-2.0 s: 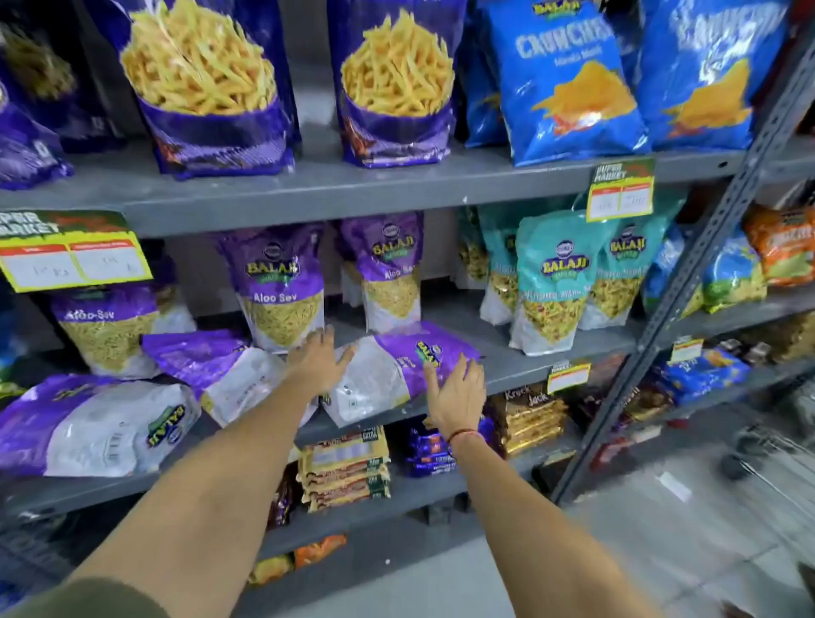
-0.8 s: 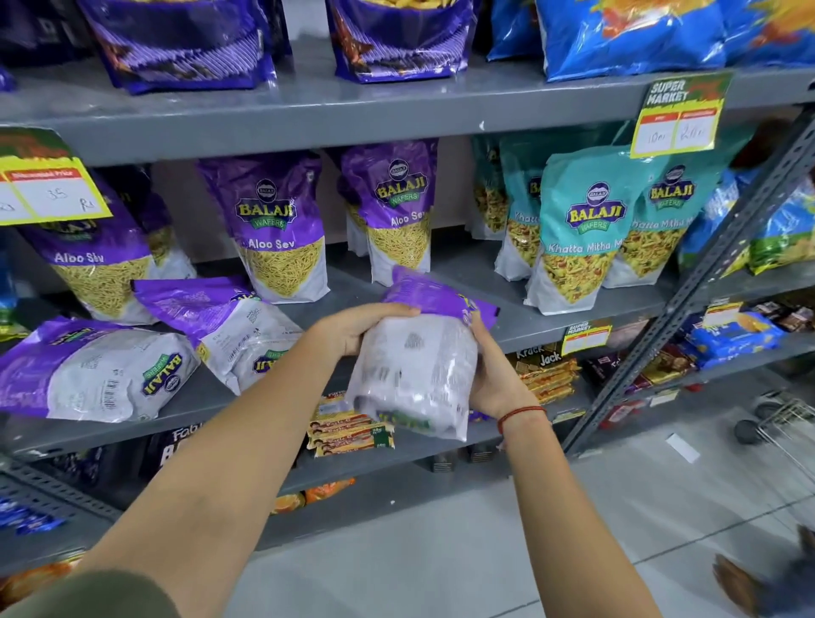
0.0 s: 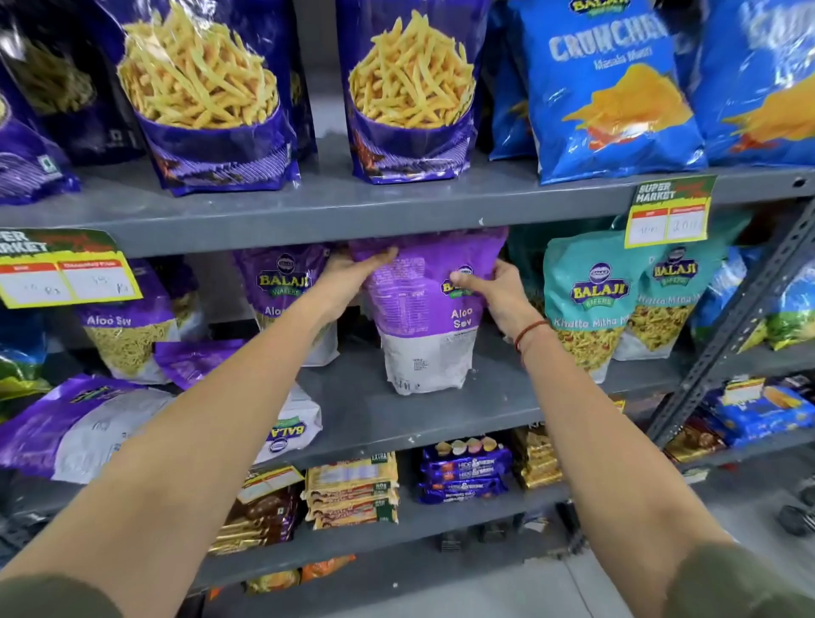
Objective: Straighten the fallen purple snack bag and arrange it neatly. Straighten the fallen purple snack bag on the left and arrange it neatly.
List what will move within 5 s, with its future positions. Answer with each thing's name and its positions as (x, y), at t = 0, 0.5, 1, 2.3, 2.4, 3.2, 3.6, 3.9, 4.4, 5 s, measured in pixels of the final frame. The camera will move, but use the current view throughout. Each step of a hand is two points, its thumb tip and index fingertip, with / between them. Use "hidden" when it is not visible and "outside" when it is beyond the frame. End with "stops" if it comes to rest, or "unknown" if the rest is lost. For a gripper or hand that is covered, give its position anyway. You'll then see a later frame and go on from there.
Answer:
purple Aloo Sev snack bag: (427, 310) (422, 314) (424, 333) (435, 318) (434, 317) (444, 318) stops
purple Aloo Sev snack bag: (242, 389) (242, 389) (242, 389) (242, 389) (242, 389) (235, 401) (229, 402) (225, 422) (224, 419) (255, 346)
left hand: (396, 254)/(394, 255) (395, 372)/(391, 362) (443, 405)/(419, 363) (426, 385)/(399, 366) (426, 385)/(396, 363) (256, 396)/(279, 419) (215, 396)/(227, 407) (223, 409)/(230, 418) (202, 392)/(208, 390) (212, 309)/(206, 304)
right hand: (450, 283)/(456, 270) (458, 310)/(444, 318) (463, 353)/(453, 364) (443, 374)/(456, 358) (445, 376)/(460, 359) (286, 379)/(286, 409) (267, 365)/(259, 404) (252, 387)/(226, 408) (251, 431)/(252, 424) (280, 315)/(284, 304)

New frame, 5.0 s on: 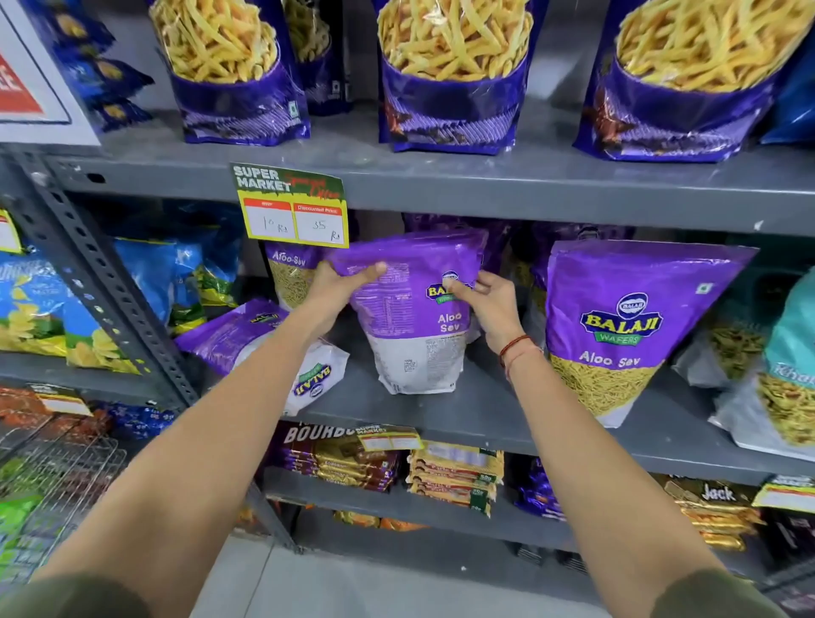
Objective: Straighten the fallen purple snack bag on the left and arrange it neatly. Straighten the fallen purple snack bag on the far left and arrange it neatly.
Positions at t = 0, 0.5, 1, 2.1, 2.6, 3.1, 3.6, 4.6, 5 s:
purple Aloo Sev snack bag: (414, 312) (421, 308) (410, 318) (436, 315) (439, 308) stops
purple Aloo Sev snack bag: (255, 347) (255, 347) (255, 347) (255, 347) (265, 356) (268, 356) (277, 375) (275, 310) (276, 303)
left hand: (385, 268)/(380, 262) (382, 363)/(382, 355) (430, 383)/(400, 363) (402, 381)/(390, 366) (302, 327)/(278, 321) (279, 351)/(276, 384) (252, 366)/(264, 379) (240, 291)/(238, 282) (217, 246)/(216, 242)
right hand: (443, 287)/(450, 277) (436, 335)/(442, 323) (428, 353)/(435, 350) (439, 382)/(451, 358) (361, 378)/(371, 375) (301, 346)/(321, 340) (287, 327)/(297, 343) (276, 303)/(286, 282) (292, 261)/(299, 250)

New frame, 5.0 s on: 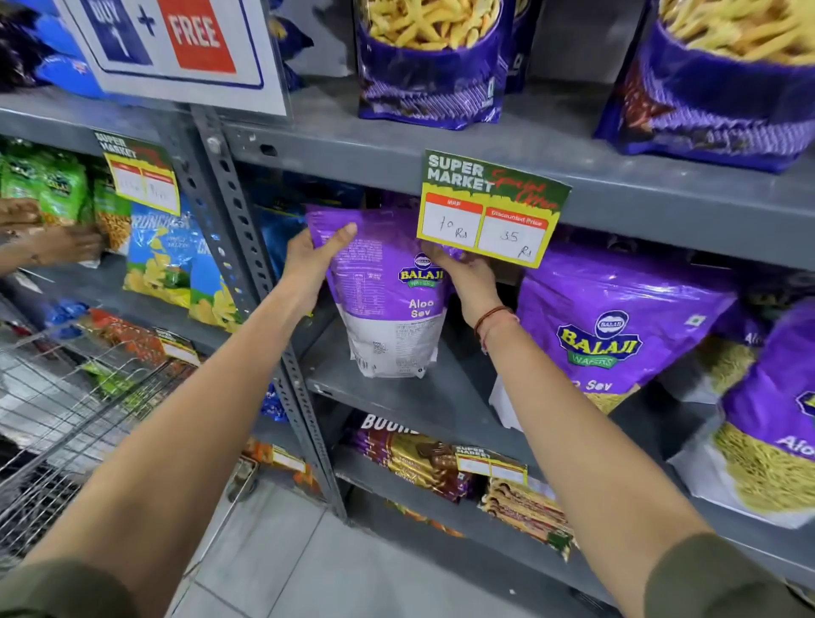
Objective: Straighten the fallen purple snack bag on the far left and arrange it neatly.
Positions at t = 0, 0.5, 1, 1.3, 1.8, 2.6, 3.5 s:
purple Aloo Sev snack bag: (601, 342) (601, 342) (601, 342) (601, 342) (601, 342) (601, 342) (578, 341)
purple Aloo Sev snack bag: (388, 293) (390, 291) (383, 296) (379, 278) (384, 291) (382, 292) (377, 294)
left hand: (354, 231)/(353, 226) (430, 378)/(382, 345) (399, 354)/(369, 319) (338, 325)/(322, 311) (342, 316)/(351, 314) (314, 234)/(324, 226) (532, 412)/(510, 380)
right hand: (425, 256)/(431, 244) (404, 308)/(413, 303) (421, 340)/(452, 312) (401, 340)/(433, 309) (388, 359)/(406, 341) (449, 269)/(449, 255) (557, 410)/(587, 390)

